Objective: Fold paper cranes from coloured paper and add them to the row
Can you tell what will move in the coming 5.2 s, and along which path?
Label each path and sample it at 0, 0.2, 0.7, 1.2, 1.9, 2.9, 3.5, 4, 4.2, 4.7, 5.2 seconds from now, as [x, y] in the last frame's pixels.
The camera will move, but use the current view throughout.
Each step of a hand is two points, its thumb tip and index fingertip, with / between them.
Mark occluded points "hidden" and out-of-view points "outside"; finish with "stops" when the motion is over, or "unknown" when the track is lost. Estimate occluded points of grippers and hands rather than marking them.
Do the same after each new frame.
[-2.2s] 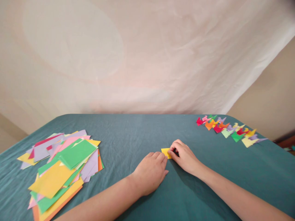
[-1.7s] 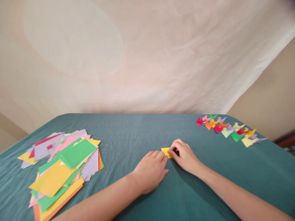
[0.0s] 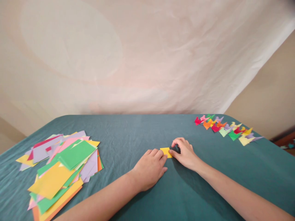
left hand: [168, 170]/[167, 160] [168, 170]/[167, 160] [167, 169]/[167, 160] [169, 168]/[167, 159] [164, 166]/[162, 164] [167, 169]/[165, 161] [166, 170]/[167, 165] [165, 169]/[169, 161] [165, 169]/[169, 164] [161, 163]/[165, 164] [159, 156]/[165, 147]
right hand: [172, 151]/[173, 148] [173, 149]/[172, 146] [174, 153]/[165, 155] [171, 157]/[166, 156] [172, 157]/[168, 155] [174, 156]/[170, 155] [177, 153]/[172, 150] [172, 157]/[167, 156] [173, 155]/[168, 154] [173, 154]/[169, 154] [173, 154]/[168, 150]

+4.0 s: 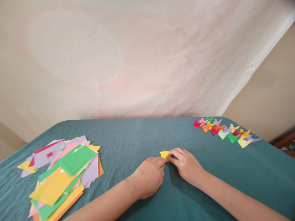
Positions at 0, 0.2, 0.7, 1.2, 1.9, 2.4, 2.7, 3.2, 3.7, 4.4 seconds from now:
left hand: [166, 173]/[170, 165] [166, 173]/[169, 167] [162, 167]/[166, 167] [159, 159]/[165, 150] [160, 162]/[167, 153] [159, 159]/[165, 156] [159, 161]/[164, 159] [161, 161]/[165, 161] [162, 161]/[164, 163] [161, 158]/[163, 161]
right hand: [172, 160]/[167, 159] [174, 158]/[169, 157] [174, 157]/[169, 158] [174, 158]/[168, 154] [170, 160]/[167, 159] [172, 159]/[167, 158] [171, 160]/[165, 159] [172, 161]/[167, 162] [171, 161]/[166, 163] [174, 164]/[166, 166]

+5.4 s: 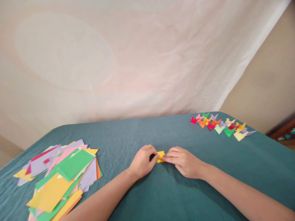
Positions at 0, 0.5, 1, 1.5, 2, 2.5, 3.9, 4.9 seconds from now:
left hand: [158, 155]/[159, 159] [163, 167]/[164, 158] [172, 181]/[163, 158] [170, 177]/[163, 157] [159, 157]/[160, 160] [159, 156]/[159, 158] [170, 182]/[167, 160] [172, 185]/[164, 159]
right hand: [173, 162]/[162, 161] [171, 164]/[161, 162] [172, 164]/[162, 161] [174, 165]/[162, 161] [175, 165]/[162, 162] [180, 162]/[163, 159] [173, 165]/[162, 162] [174, 164]/[163, 162]

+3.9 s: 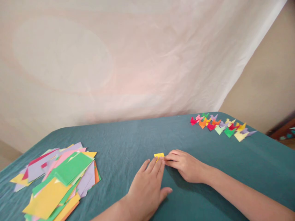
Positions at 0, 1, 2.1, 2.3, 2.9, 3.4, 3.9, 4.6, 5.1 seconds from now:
right hand: [173, 168]/[162, 165] [174, 167]/[163, 164] [173, 167]/[163, 165] [174, 167]/[163, 165] [182, 166]/[163, 163] [178, 166]/[163, 164] [174, 167]/[163, 165] [179, 165]/[165, 166] [182, 167]/[164, 164]

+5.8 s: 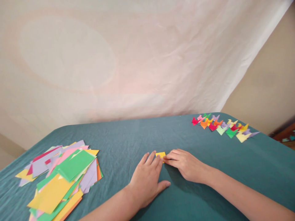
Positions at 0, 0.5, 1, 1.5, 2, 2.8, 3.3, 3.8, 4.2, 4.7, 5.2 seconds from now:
left hand: [171, 183]/[165, 160] [170, 180]/[165, 160] [167, 178]/[164, 160] [162, 175]/[161, 160] [155, 155]/[156, 158] [156, 156]/[155, 158] [163, 173]/[164, 162] [163, 174]/[160, 161] [162, 172]/[160, 162] [155, 154]/[155, 155] [158, 157]/[154, 156]

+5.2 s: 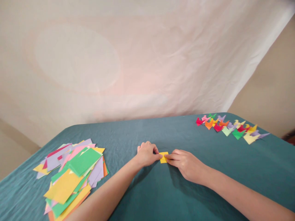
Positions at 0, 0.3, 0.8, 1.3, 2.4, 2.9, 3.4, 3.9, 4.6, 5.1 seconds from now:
left hand: [161, 156]/[157, 155] [161, 156]/[157, 155] [160, 155]/[158, 155] [159, 157]/[158, 155] [163, 154]/[159, 150] [164, 157]/[158, 144] [163, 157]/[159, 141] [159, 157]/[160, 142] [163, 153]/[157, 141] [161, 157]/[158, 140]

